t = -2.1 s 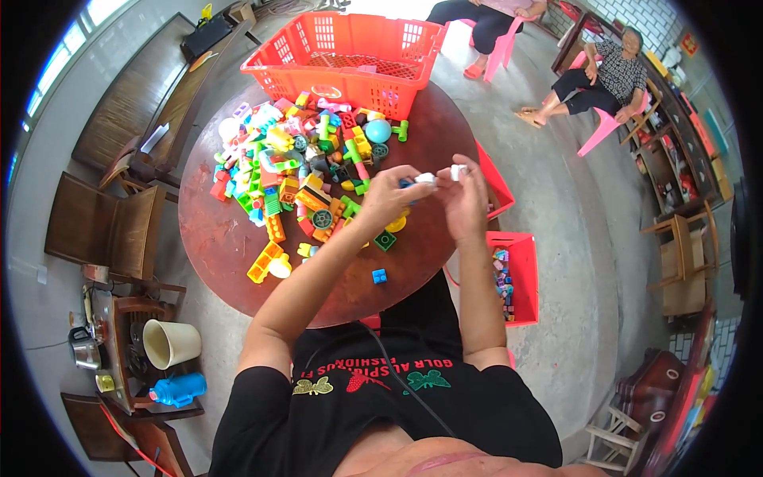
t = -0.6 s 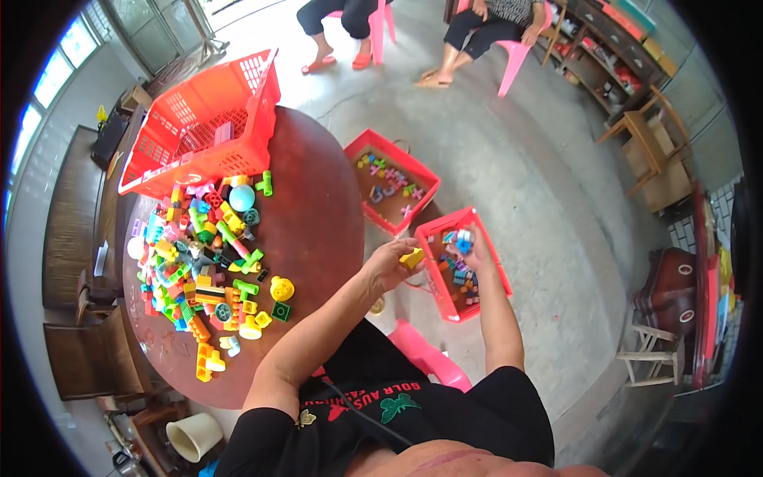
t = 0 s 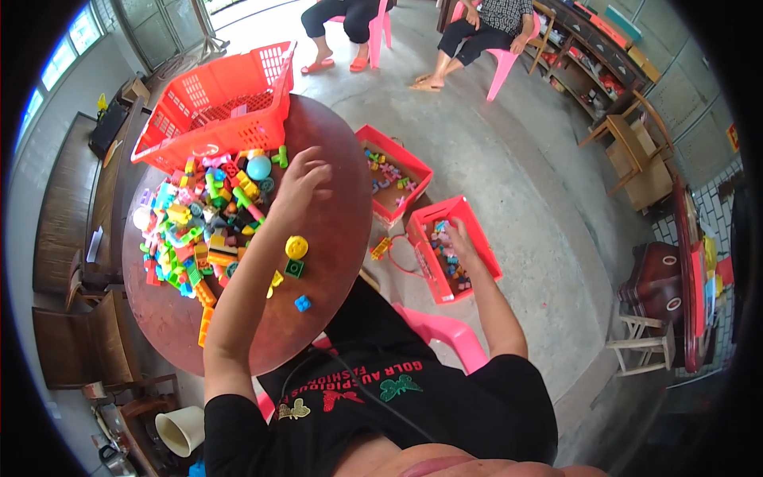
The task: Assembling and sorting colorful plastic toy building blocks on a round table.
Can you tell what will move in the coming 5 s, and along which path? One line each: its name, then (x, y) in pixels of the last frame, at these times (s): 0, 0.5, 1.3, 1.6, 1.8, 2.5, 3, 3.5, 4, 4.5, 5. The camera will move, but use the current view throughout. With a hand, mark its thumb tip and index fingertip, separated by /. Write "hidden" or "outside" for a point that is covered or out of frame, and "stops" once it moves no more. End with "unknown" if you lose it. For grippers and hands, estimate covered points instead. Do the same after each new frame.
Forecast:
yellow round wheel piece: (296, 247) (296, 247) (248, 249) (266, 234) (247, 246) (246, 304) (215, 300) (227, 301) (220, 305) stops
yellow round wheel piece: (221, 330) (221, 330) (234, 280) (238, 276) (230, 280) stops
long orange brick: (206, 326) (208, 328) (216, 270) stops
bunch of small yellow blocks: hidden hidden hidden hidden hidden (264, 229) (264, 229) (254, 235) (265, 215) (258, 212) (328, 217)
dark green square block: (293, 268) (295, 271) hidden hidden hidden (282, 231) stops
light blue elbow pipe: (246, 271) (246, 271) (246, 271) (246, 271) (246, 271) (246, 271) (250, 270) (260, 245) stops
left hand: (325, 166)/(321, 152) (236, 356)/(208, 329) (246, 286)/(225, 261) (250, 282)/(234, 265) (235, 288)/(223, 268) (234, 294)/(237, 282) (220, 302)/(211, 290) (230, 303)/(220, 290) (222, 301)/(214, 293) (224, 304)/(218, 296) (228, 302)/(222, 293)
right hand: (446, 225)/(449, 222) (306, 310)/(281, 277) (253, 255)/(245, 239) (266, 238)/(263, 226) (249, 250)/(245, 240) (270, 277)/(264, 265) (256, 275)/(244, 262) (247, 248)/(240, 240) (267, 222)/(265, 217) (254, 220)/(255, 214) (329, 205)/(318, 201)

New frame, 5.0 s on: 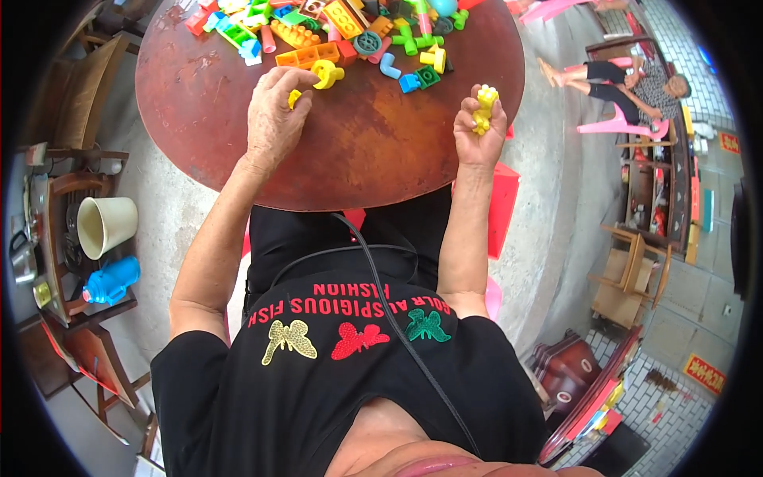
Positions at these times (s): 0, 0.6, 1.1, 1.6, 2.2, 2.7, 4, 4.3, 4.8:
yellow round wheel piece: (294, 99) (300, 107) (291, 101) (301, 104) (313, 117) stops
yellow round wheel piece: (325, 74) (325, 74) (325, 74) (325, 74) (359, 76) (329, 78) stops
yellow round wheel piece: (434, 57) (434, 57) (434, 57) (434, 57) (326, 73) (281, 75) hidden hidden (270, 95)
light orange studded brick: hidden hidden hidden hidden hidden hidden (307, 90) (304, 99) (516, 138)
bunch of small yellow blocks: (484, 109) (547, 170) (477, 233) hidden hidden hidden hidden hidden hidden
left hand: (307, 97)/(312, 81) (294, 95)/(300, 79) (307, 98)/(303, 85) (308, 111)/(308, 84) (337, 98)/(316, 55) (275, 79)/(267, 65) (310, 90)/(307, 74) (310, 92)/(303, 75) (320, 113)/(316, 81)
right hand: (501, 103)/(492, 90) (556, 161)/(551, 158) (528, 220)/(531, 219) (458, 66)/(460, 49) (359, 72)/(358, 56) (395, 32)/(379, 18) (318, 117)/(324, 81) (308, 123)/(312, 80) (502, 155)/(517, 127)

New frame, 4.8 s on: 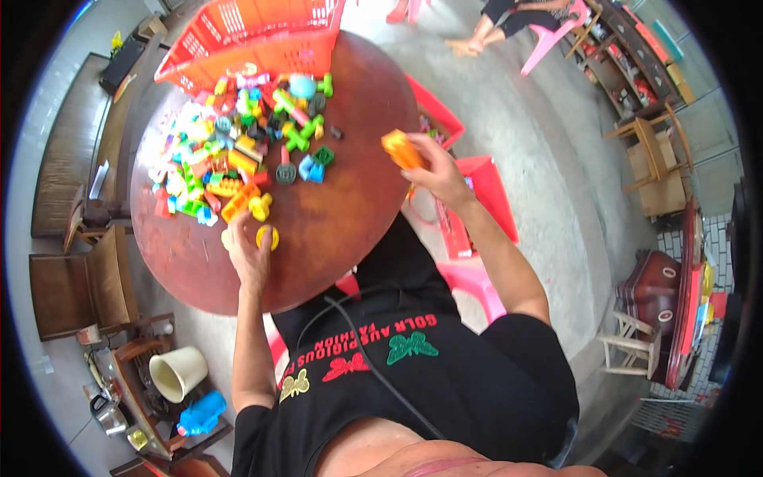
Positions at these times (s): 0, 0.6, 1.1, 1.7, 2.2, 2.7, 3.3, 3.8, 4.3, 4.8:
long orange brick: (240, 202) (240, 202) (240, 202) (240, 202) (250, 187) (235, 206) (202, 193) (412, 152) (465, 186) (465, 186)
light orange studded brick: (403, 150) (363, 70) (368, 129) (297, 208) (293, 198) (431, 177) (511, 218) hidden hidden hidden
left hand: (265, 232)/(247, 215) (322, 82)/(325, 75) (257, 173)/(252, 166) (234, 227)/(229, 221) (236, 202)/(228, 184) (235, 214)/(238, 185) (218, 203)/(213, 170) (436, 163)/(438, 145) (402, 180)/(404, 154) (233, 248)/(220, 232)
right hand: (400, 174)/(399, 140) (344, 79)/(340, 68) (358, 138)/(360, 123) (308, 217)/(296, 198) (304, 208)/(292, 187) (433, 191)/(435, 171) (510, 218)/(525, 206) (482, 256)/(491, 238) (479, 291)/(481, 279) (470, 217)/(467, 206)

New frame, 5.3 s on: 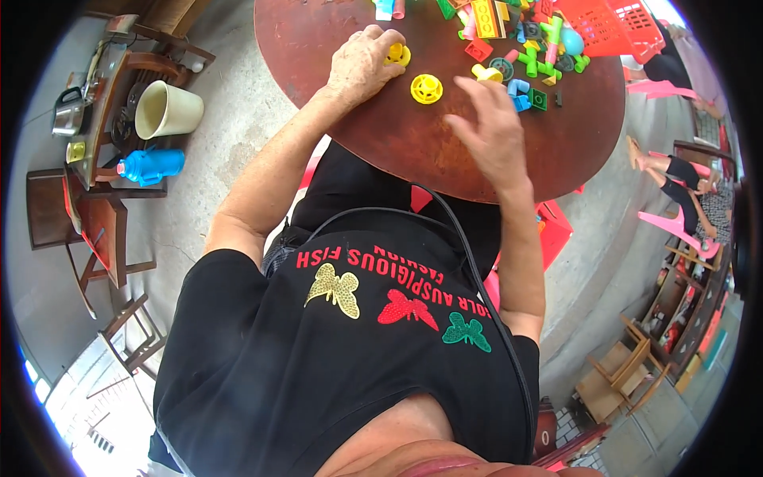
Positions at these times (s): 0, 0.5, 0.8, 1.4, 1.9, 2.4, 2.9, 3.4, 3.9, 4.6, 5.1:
yellow round wheel piece: (426, 88) (503, 112) (506, 126) (634, 210) (35, 164) (515, 95) (679, 339) (372, 104) (562, 178) (528, 243) (513, 267)
yellow round wheel piece: (486, 75) (486, 75) (486, 75) (474, 87) (468, 65) (473, 68) (468, 68) (479, 74) (471, 68) (552, 256) (552, 247)
yellow round wheel piece: (397, 54) (416, 67) (441, 74) hidden hidden hidden hidden hidden hidden (428, 61) (428, 61)
left hand: (398, 67)/(398, 43) (416, 79)/(425, 53) (436, 86)/(442, 62) (471, 102)/(490, 75) (471, 84)/(475, 49) (472, 78)/(470, 55) (473, 88)/(470, 51) (486, 90)/(475, 53) (483, 92)/(477, 51) (537, 266)/(572, 252) (544, 257)/(566, 246)
right hand: (456, 118)/(465, 82) (500, 121)/(506, 98) (507, 130)/(510, 113) (636, 213)/(637, 205) unknown

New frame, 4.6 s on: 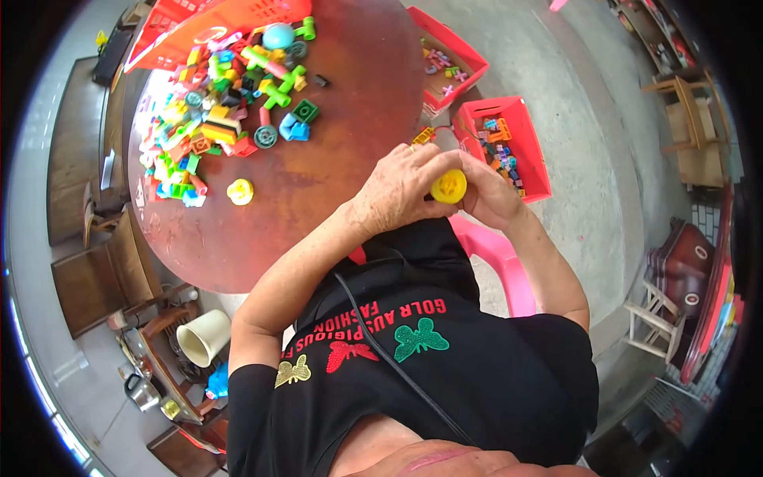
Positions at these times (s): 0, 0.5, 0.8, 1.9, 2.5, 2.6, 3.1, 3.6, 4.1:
yellow round wheel piece: (454, 181) (488, 198) (478, 219) (472, 196) (466, 202) (466, 201) (469, 202) (506, 128) (152, 88)
yellow round wheel piece: (448, 186) (467, 164) (462, 109) (450, 165) (454, 144) (456, 142) (458, 147) (454, 167) (446, 163)
left hand: (447, 209)/(455, 162) (466, 181)/(472, 148) (457, 105)/(462, 107) (442, 172)/(454, 155) (448, 161)/(466, 154) (452, 158)/(469, 152) (452, 162)/(467, 155) (450, 169)/(453, 160) (442, 165)/(450, 155)
right hand: (465, 156)/(436, 159) (494, 194)/(486, 191) (475, 215)/(478, 212) (465, 208)/(470, 188) (462, 215)/(460, 197) (465, 211)/(462, 193) (466, 212)/(464, 195) (503, 136)/(501, 114) (178, 119)/(130, 33)

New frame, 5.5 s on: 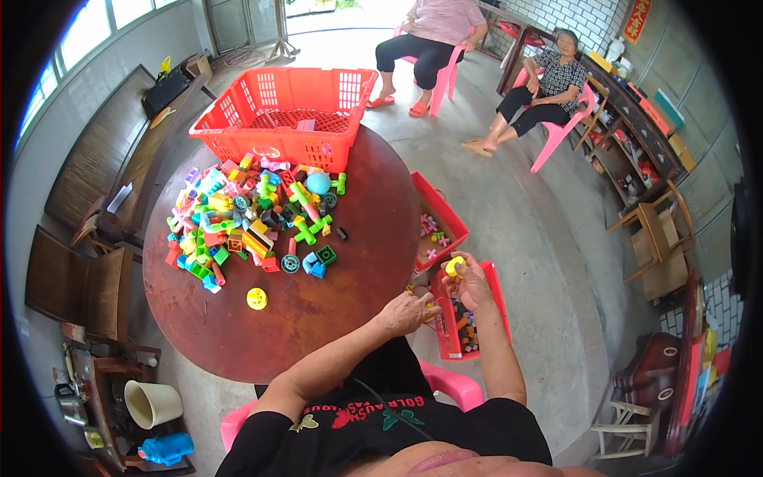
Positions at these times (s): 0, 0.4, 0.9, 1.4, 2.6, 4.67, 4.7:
yellow round wheel piece: (454, 266) (446, 286) (438, 263) (459, 323) hidden hidden hidden
yellow round wheel piece: (429, 310) (427, 293) (424, 262) (442, 315) hidden hidden hidden
left hand: (423, 320)/(433, 312) (432, 305)/(430, 280) (431, 278)/(429, 253) (444, 329)/(446, 309) (303, 304)/(304, 290) (281, 312)/(278, 305) (282, 311)/(278, 304)
right hand: (458, 264)/(456, 254) (448, 287)/(445, 271) (440, 264)/(430, 255) (467, 320)/(458, 312) (441, 255)/(446, 239) (214, 197)/(208, 177) (216, 197)/(208, 176)

